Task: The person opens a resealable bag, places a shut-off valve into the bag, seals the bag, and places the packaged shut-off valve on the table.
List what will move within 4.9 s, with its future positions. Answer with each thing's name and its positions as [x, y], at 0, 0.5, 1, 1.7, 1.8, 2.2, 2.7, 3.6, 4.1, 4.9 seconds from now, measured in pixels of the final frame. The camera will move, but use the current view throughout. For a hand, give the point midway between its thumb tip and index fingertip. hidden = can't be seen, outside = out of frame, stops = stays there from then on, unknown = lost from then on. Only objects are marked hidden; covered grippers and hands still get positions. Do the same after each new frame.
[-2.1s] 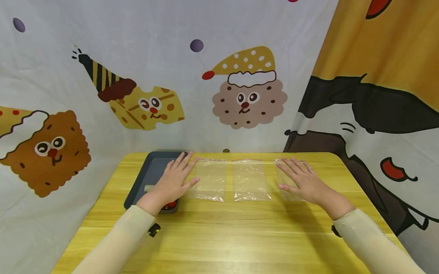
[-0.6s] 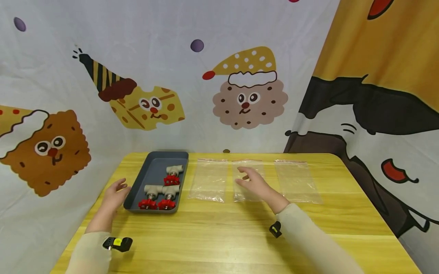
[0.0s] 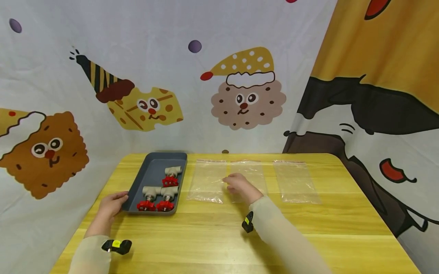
clear resealable plastic bag: [208, 181] [208, 181] [207, 181] [208, 177] [210, 176] [212, 175] [217, 174] [231, 179] [239, 186] [243, 193]
left hand: [126, 195] [127, 195] [127, 196] [126, 196] [127, 196] [127, 196] [126, 196] [126, 195] [145, 177] [213, 191]
right hand: [227, 179] [223, 184] [225, 184] [224, 176] [224, 175] [223, 172] [228, 169] [243, 174] [253, 178] [255, 183]

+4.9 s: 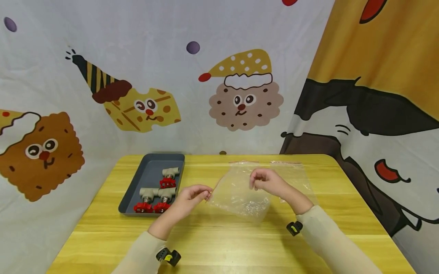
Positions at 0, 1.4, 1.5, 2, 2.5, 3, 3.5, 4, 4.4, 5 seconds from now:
clear resealable plastic bag: [241, 194] [241, 207] [241, 207] [243, 208] [238, 202] [233, 200] [229, 210] [231, 197] [230, 192] [229, 196]
left hand: [211, 192] [226, 208] [227, 208] [227, 209] [215, 201] [217, 199] [220, 190] [215, 188] stops
right hand: [253, 184] [231, 190] [231, 190] [231, 192] [245, 193] [247, 198] [234, 205] [237, 210] [243, 194] [233, 196]

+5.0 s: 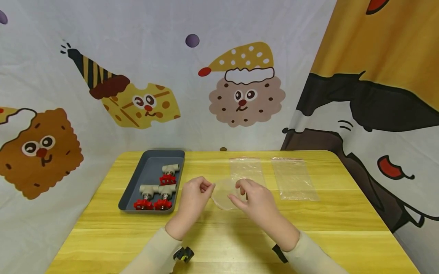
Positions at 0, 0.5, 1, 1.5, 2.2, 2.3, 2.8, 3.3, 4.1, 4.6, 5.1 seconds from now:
left hand: [214, 187] [212, 184] [210, 183] [214, 181] [174, 171] [168, 172] [151, 182] [155, 189] [150, 188] [148, 186] [146, 186]
right hand: [234, 194] [243, 202] [244, 200] [244, 196] stops

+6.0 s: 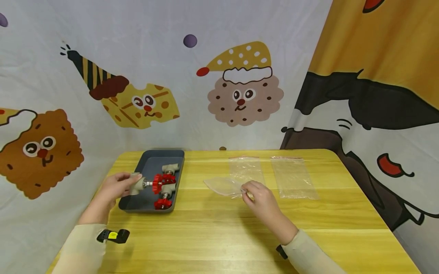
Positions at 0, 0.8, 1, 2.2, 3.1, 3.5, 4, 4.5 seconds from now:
clear resealable plastic bag: [225, 192] [226, 188] [226, 186] [230, 179] [230, 182] [226, 183] [226, 185] [224, 187]
gray shut-off valve with red handwheel: [145, 184] [162, 177] [167, 177] [189, 178] [202, 179] [206, 182] stops
left hand: [138, 176] [154, 175] [159, 175] [182, 178] [193, 176] [198, 177] stops
right hand: [244, 193] [243, 190] [243, 189] [240, 185] [235, 187] [233, 188] [230, 185] [225, 188]

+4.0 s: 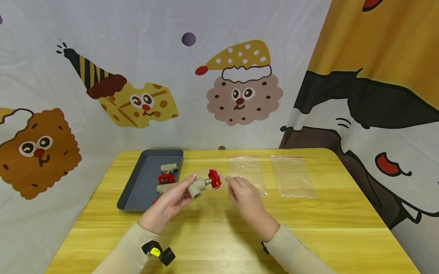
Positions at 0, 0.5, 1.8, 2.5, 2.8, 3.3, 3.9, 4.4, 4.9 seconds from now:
clear resealable plastic bag: [225, 185] [224, 187] [222, 190] [220, 195] [221, 196] [223, 193] [225, 191] [227, 190] [229, 189]
gray shut-off valve with red handwheel: [205, 183] [204, 185] [206, 186] [208, 189] [209, 190] [211, 187] [212, 185] [214, 185] [216, 187]
left hand: [198, 178] [198, 178] [202, 180] [208, 185] [209, 184] [209, 180] [207, 181] [208, 183] [212, 186]
right hand: [229, 184] [224, 188] [222, 192] [224, 191] [226, 190] [228, 188] [226, 185] stops

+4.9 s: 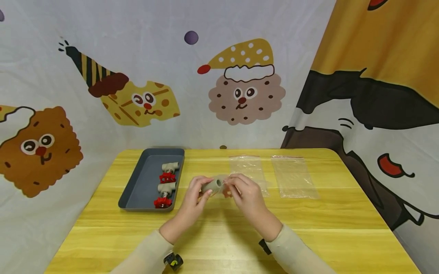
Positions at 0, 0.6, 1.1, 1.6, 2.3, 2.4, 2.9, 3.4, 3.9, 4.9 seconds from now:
clear resealable plastic bag: [231, 189] [237, 188] [238, 189] [236, 190] [236, 196] [235, 196] [237, 194] [238, 196] stops
gray shut-off valve with red handwheel: [217, 186] [222, 188] [225, 189] [227, 190] [232, 202] [231, 202] [234, 197] [236, 202] [236, 204] [234, 205]
left hand: [214, 185] [217, 186] [221, 188] [221, 189] [214, 191] [214, 192] [214, 189] [230, 178] [230, 181] [235, 182]
right hand: [226, 184] [228, 178] [234, 173] [239, 171] [243, 173] [243, 173] [242, 175] [238, 177] [236, 180] [236, 181]

